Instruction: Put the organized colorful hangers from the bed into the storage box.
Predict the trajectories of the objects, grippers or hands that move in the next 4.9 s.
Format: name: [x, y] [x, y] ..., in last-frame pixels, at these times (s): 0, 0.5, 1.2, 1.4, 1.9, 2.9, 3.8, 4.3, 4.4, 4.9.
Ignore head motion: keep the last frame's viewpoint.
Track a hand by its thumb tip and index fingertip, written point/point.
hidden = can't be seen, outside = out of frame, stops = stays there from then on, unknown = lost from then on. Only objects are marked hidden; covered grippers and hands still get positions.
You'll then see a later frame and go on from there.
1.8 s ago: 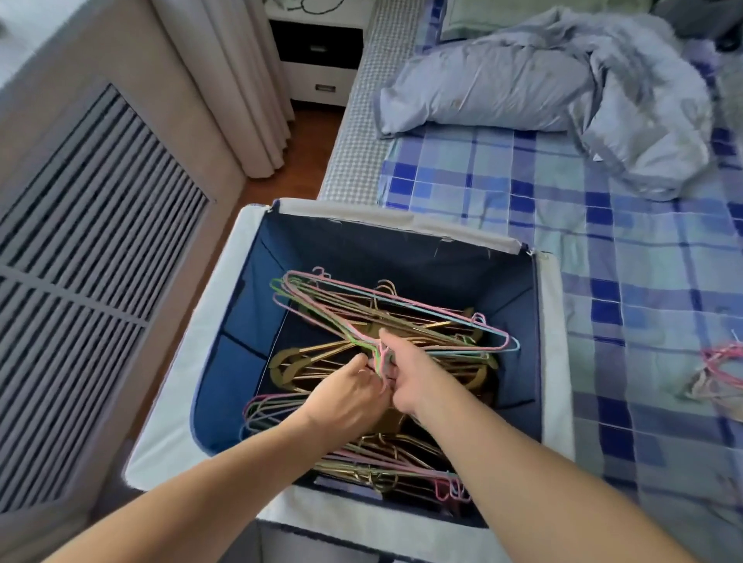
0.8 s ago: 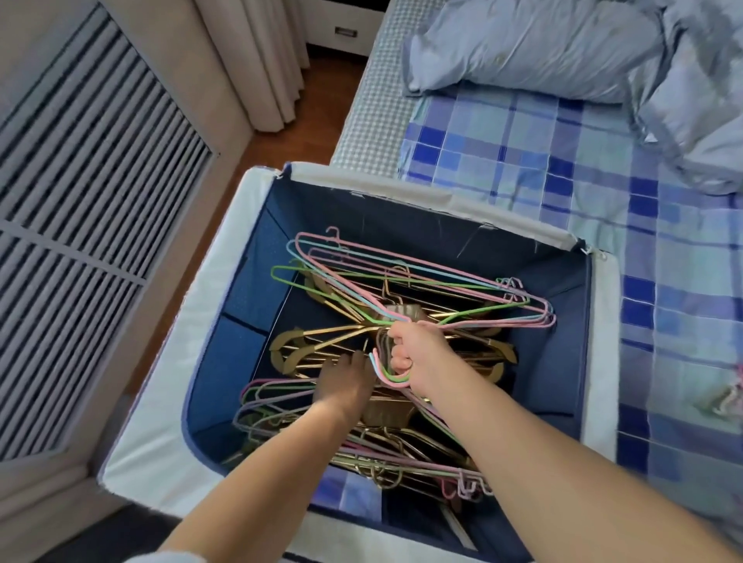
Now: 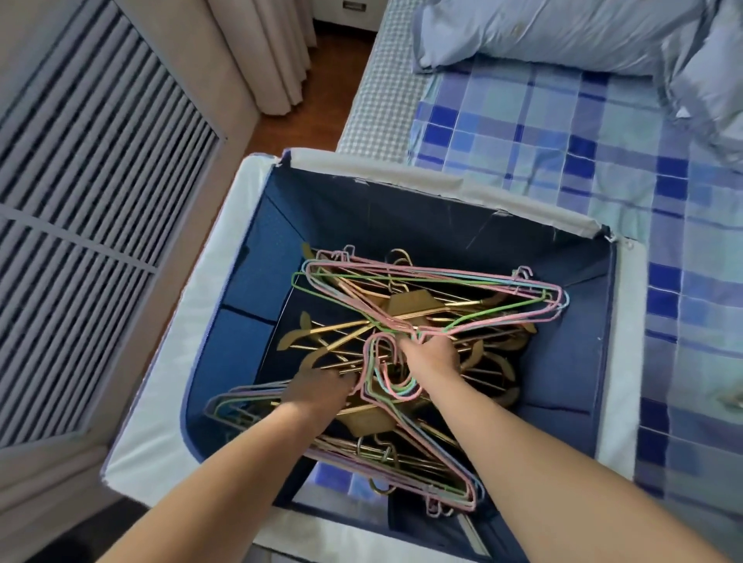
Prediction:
bundle of pastel wire hangers: [354, 439] [355, 439] [366, 446] [368, 419] stops
left hand: [329, 388]/[345, 378] [341, 408]/[349, 380] [386, 384]/[380, 355] [505, 373]/[511, 357] outside outside outside outside outside outside
right hand: [399, 333]/[412, 345] [404, 327]/[430, 348] [469, 356]/[476, 373] [680, 339]/[659, 352] outside outside outside outside outside outside

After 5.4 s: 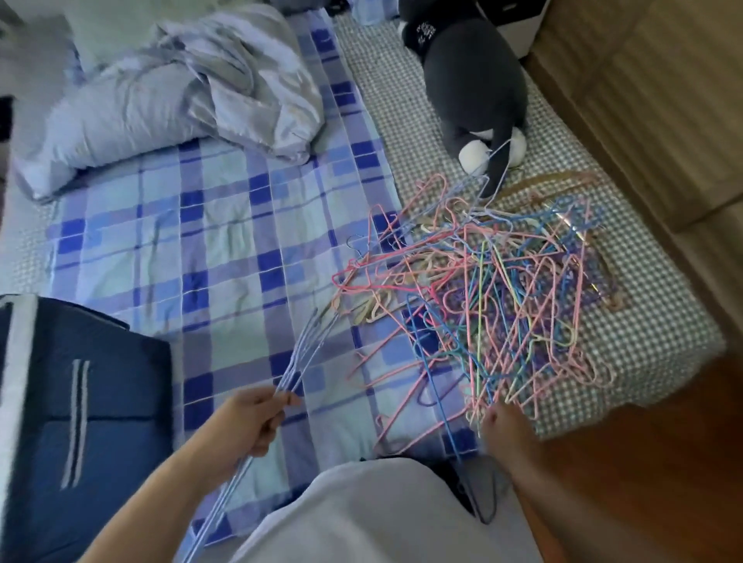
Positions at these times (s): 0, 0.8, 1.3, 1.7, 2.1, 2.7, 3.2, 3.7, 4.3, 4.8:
bunch of blue and pink wire hangers: [267, 412] [197, 425] [126, 374] [108, 419] [108, 415] [141, 407] [127, 406] [174, 352] [223, 402] [243, 467]
blue wire hanger: [447, 412] [431, 385] [271, 272] [312, 331] [316, 319] [358, 310] [263, 287] [194, 360] hidden hidden
left hand: [282, 394]/[296, 408] [203, 396]/[216, 404] [127, 351]/[139, 354] [126, 406]/[125, 408] [117, 388]/[126, 388] [144, 375]/[160, 370] [132, 355]/[150, 353] [184, 291]/[190, 291] [215, 411]/[220, 390] [292, 431]/[289, 438]
right hand: [494, 419]/[492, 430] [440, 432]/[426, 444] [333, 353]/[323, 355] [346, 372]/[352, 374] [345, 371]/[337, 364] [364, 360]/[352, 357] [312, 355]/[299, 367] [170, 419]/[193, 424] [163, 349]/[155, 366] [267, 458]/[261, 434]

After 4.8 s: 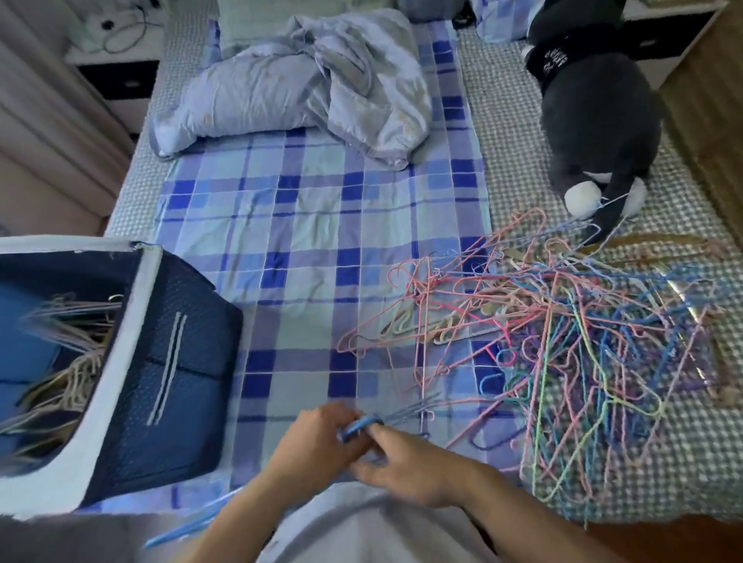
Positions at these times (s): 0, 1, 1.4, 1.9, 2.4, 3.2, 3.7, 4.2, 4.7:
bunch of blue and pink wire hangers: [319, 464] [264, 417] [223, 392] [221, 379] [231, 378] [248, 370] [248, 353] [249, 374] [249, 398]
pale pink wire hanger: [423, 342] [424, 339] [484, 355] [460, 354] [460, 341] [399, 329] [445, 364] [359, 361] [308, 407]
pink wire hanger: [389, 319] [389, 319] [389, 312] [390, 302] [370, 257] [362, 250] stops
left hand: [365, 441]/[366, 448] [244, 400]/[238, 422] [227, 361]/[213, 389] [211, 355]/[214, 334] [228, 349]/[242, 347] [237, 305]/[252, 295] [246, 303]/[265, 300] [245, 303]/[267, 302] [259, 333]/[278, 323]
right hand: [347, 464]/[339, 436] [447, 369]/[444, 392] [503, 409]/[486, 415] [473, 403]/[455, 412] [496, 401]/[472, 410] [435, 398]/[420, 411] [448, 304]/[450, 319] [439, 239]/[422, 269] [399, 325]/[395, 339]

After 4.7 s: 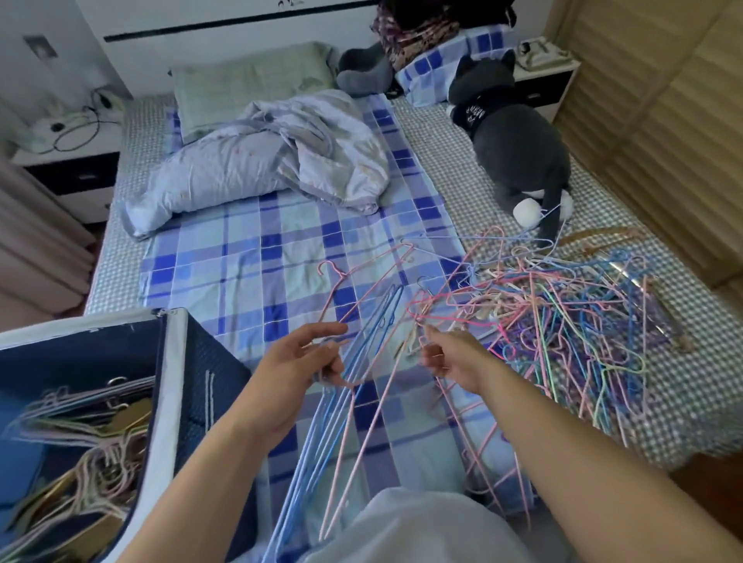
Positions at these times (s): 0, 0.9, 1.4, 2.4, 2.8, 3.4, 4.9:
bunch of blue and pink wire hangers: [337, 406] [342, 421] [314, 425] [292, 413] [278, 391] [254, 405] [520, 448]
pale pink wire hanger: [366, 424] [350, 433] [322, 425] hidden hidden hidden hidden
pink wire hanger: [358, 282] [358, 282] [358, 282] [358, 282] [358, 282] [363, 267] hidden
pink wire hanger: [476, 441] [473, 427] [463, 400] [292, 401] hidden hidden hidden
left hand: [332, 346]/[348, 335] [314, 417]/[335, 404] [298, 379]/[316, 372] [289, 389]/[300, 380] [260, 378]/[270, 370] [259, 376]/[270, 369] [493, 422]/[498, 410]
right hand: [428, 331]/[427, 344] [505, 465]/[498, 466] [539, 407]/[519, 396] [415, 354]/[393, 335] [345, 325]/[340, 312] [354, 310]/[361, 305] [625, 422]/[629, 427]

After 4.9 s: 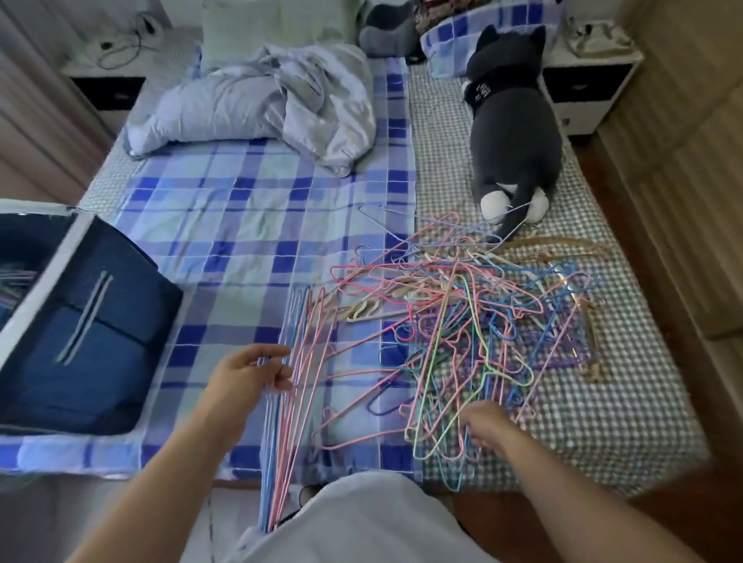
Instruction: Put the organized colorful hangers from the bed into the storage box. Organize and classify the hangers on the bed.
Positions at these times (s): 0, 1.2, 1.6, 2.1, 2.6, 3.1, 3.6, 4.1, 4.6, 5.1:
bunch of blue and pink wire hangers: [293, 395] [338, 329] [350, 362] [323, 385] [313, 393] [324, 379] [338, 350] [288, 359] [106, 286] outside
light green wire hanger: [464, 360] [392, 355] [370, 359] [351, 378] [341, 382] [348, 370] hidden hidden hidden hidden
pink wire hanger: hidden hidden hidden [474, 349] [460, 343] [421, 337] [366, 358] hidden hidden hidden
left hand: [276, 365]/[288, 356] [317, 275]/[328, 272] [345, 307]/[345, 291] [292, 362]/[306, 351] [289, 370]/[301, 356] [307, 352]/[316, 338] [326, 315]/[330, 296] [255, 297]/[257, 279] outside outside
right hand: [469, 422]/[469, 426] [391, 382]/[382, 385] [379, 412]/[367, 414] [468, 388]/[469, 399] [462, 377]/[465, 390] [418, 368]/[421, 377] [371, 371]/[357, 364] [304, 446]/[303, 416] [144, 374]/[153, 382] outside/[11, 369]

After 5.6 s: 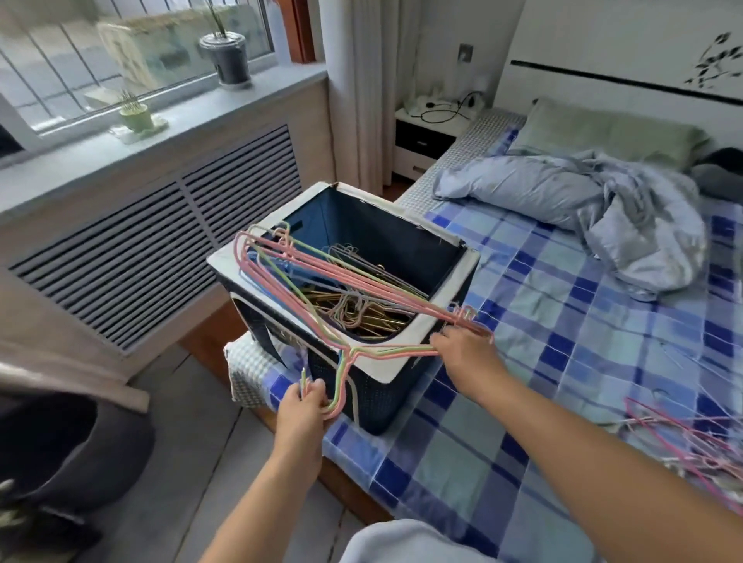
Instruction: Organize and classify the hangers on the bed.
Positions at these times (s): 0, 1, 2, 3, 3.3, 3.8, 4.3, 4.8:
bunch of blue and pink wire hangers: [348, 308] [460, 321] stops
pink wire hanger: hidden outside outside outside [721, 490] outside outside outside
left hand: [322, 385]/[326, 394] [695, 543]/[701, 548] outside outside [717, 475]/[722, 473] outside outside outside
right hand: [454, 353]/[438, 351] outside outside outside outside outside outside outside

